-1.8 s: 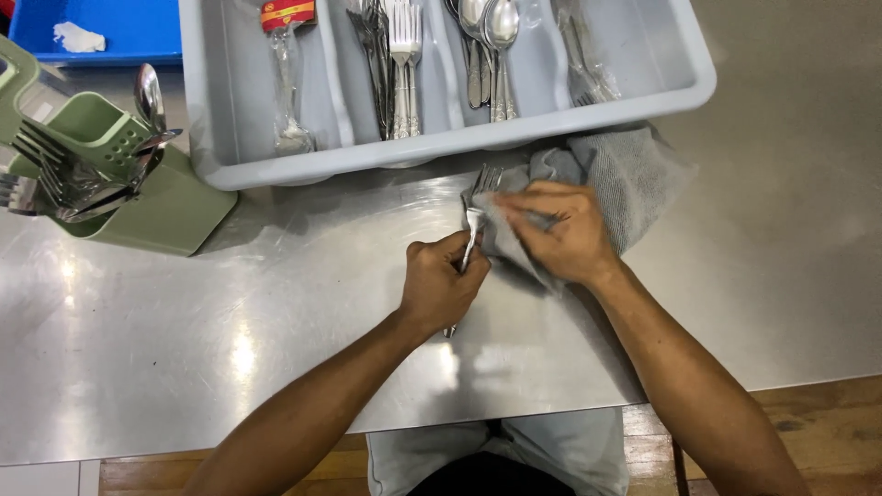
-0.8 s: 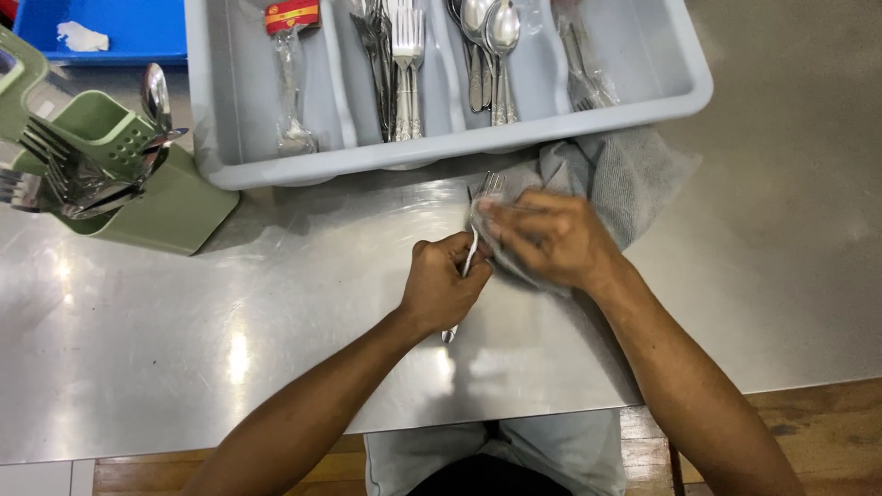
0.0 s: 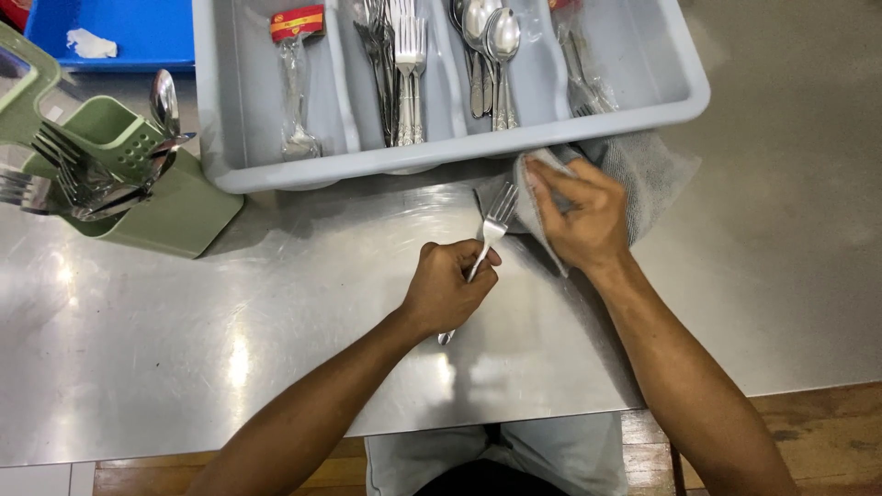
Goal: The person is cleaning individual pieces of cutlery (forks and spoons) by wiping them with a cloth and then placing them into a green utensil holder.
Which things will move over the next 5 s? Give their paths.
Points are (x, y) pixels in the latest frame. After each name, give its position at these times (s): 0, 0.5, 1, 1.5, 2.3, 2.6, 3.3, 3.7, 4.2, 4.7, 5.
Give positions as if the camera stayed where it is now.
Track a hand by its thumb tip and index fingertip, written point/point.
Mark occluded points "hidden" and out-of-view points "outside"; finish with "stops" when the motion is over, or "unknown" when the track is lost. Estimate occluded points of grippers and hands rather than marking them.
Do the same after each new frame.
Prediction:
silver fork: (481, 259) (486, 262) (492, 235) (455, 248) (460, 170) (484, 184) (531, 246) (528, 249) (525, 241) (526, 271) (523, 267)
grey cloth: (604, 193) (584, 197) (584, 198) (593, 201) (583, 201) (591, 199) (577, 196) (575, 199) (588, 200) (567, 206) (566, 205)
left hand: (484, 269)/(494, 267) (488, 269)/(501, 267) (440, 226)/(487, 226) (497, 253)/(502, 226) (467, 233)/(474, 223) (474, 243)/(486, 236) (511, 292)/(521, 295) (521, 284)/(518, 285) (510, 277)/(516, 282) (515, 287)/(523, 286) (515, 282)/(522, 281)
right hand: (533, 179)/(526, 168) (505, 231)/(517, 170) (561, 178)/(566, 205) (497, 254)/(517, 261) (547, 210)/(523, 190) (500, 251)/(485, 232) (549, 183)/(561, 131) (552, 191)/(548, 183) (676, 131)/(605, 148) (573, 174)/(567, 160) (582, 168)/(576, 186)

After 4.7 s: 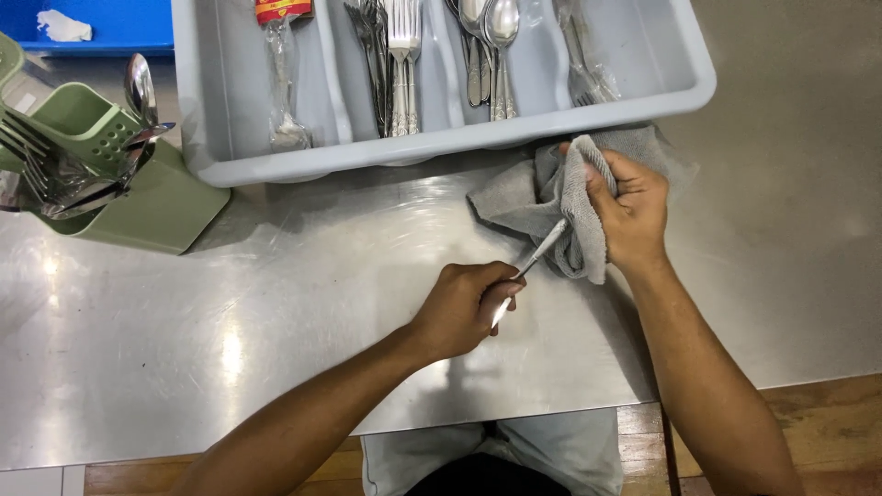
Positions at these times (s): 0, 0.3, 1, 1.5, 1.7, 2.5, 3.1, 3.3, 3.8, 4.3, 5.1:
silver fork: (525, 269) (523, 264) (531, 225) (536, 222) (550, 197) (545, 197) (555, 201) (559, 199) (560, 198) (553, 221) (452, 222)
grey cloth: (568, 201) (566, 200) (581, 194) (578, 198) (614, 186) (584, 203) (580, 202) (584, 203) (580, 202) (599, 205) (594, 206)
left hand: (513, 285)/(522, 283) (514, 280)/(521, 278) (500, 261)/(511, 264) (510, 260)/(519, 259) (502, 254)/(509, 261) (501, 261)/(508, 272) (509, 263)/(515, 272) (507, 263)/(513, 277) (509, 263)/(516, 274) (511, 257)/(505, 280) (485, 229)/(494, 224)
right hand: (574, 169)/(568, 154) (583, 162)/(577, 180) (614, 136)/(609, 164) (618, 145)/(605, 165) (657, 143)/(656, 172) (520, 250)/(528, 239) (537, 192)/(550, 202) (514, 223)/(535, 226) (522, 216)/(547, 224) (650, 133)/(649, 186) (496, 249)/(529, 262)

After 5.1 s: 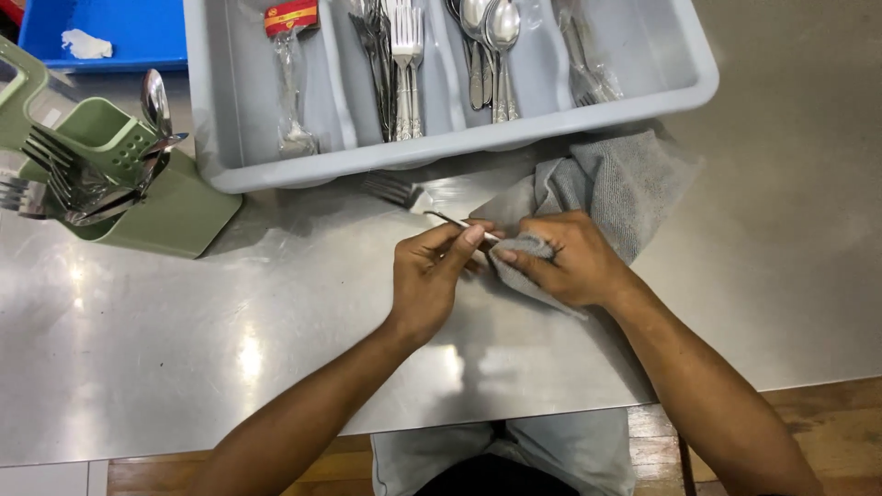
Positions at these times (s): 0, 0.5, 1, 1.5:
silver fork: (452, 223) (397, 186) (521, 230) (530, 231)
grey cloth: (593, 204) (588, 207) (571, 206) (570, 209)
left hand: (485, 229)/(494, 224) (424, 212)/(446, 214) (496, 263)/(512, 272) (509, 272)/(518, 282)
right hand: (496, 248)/(529, 261) (532, 255)/(518, 252) (577, 211)/(572, 219) (526, 203)/(555, 219)

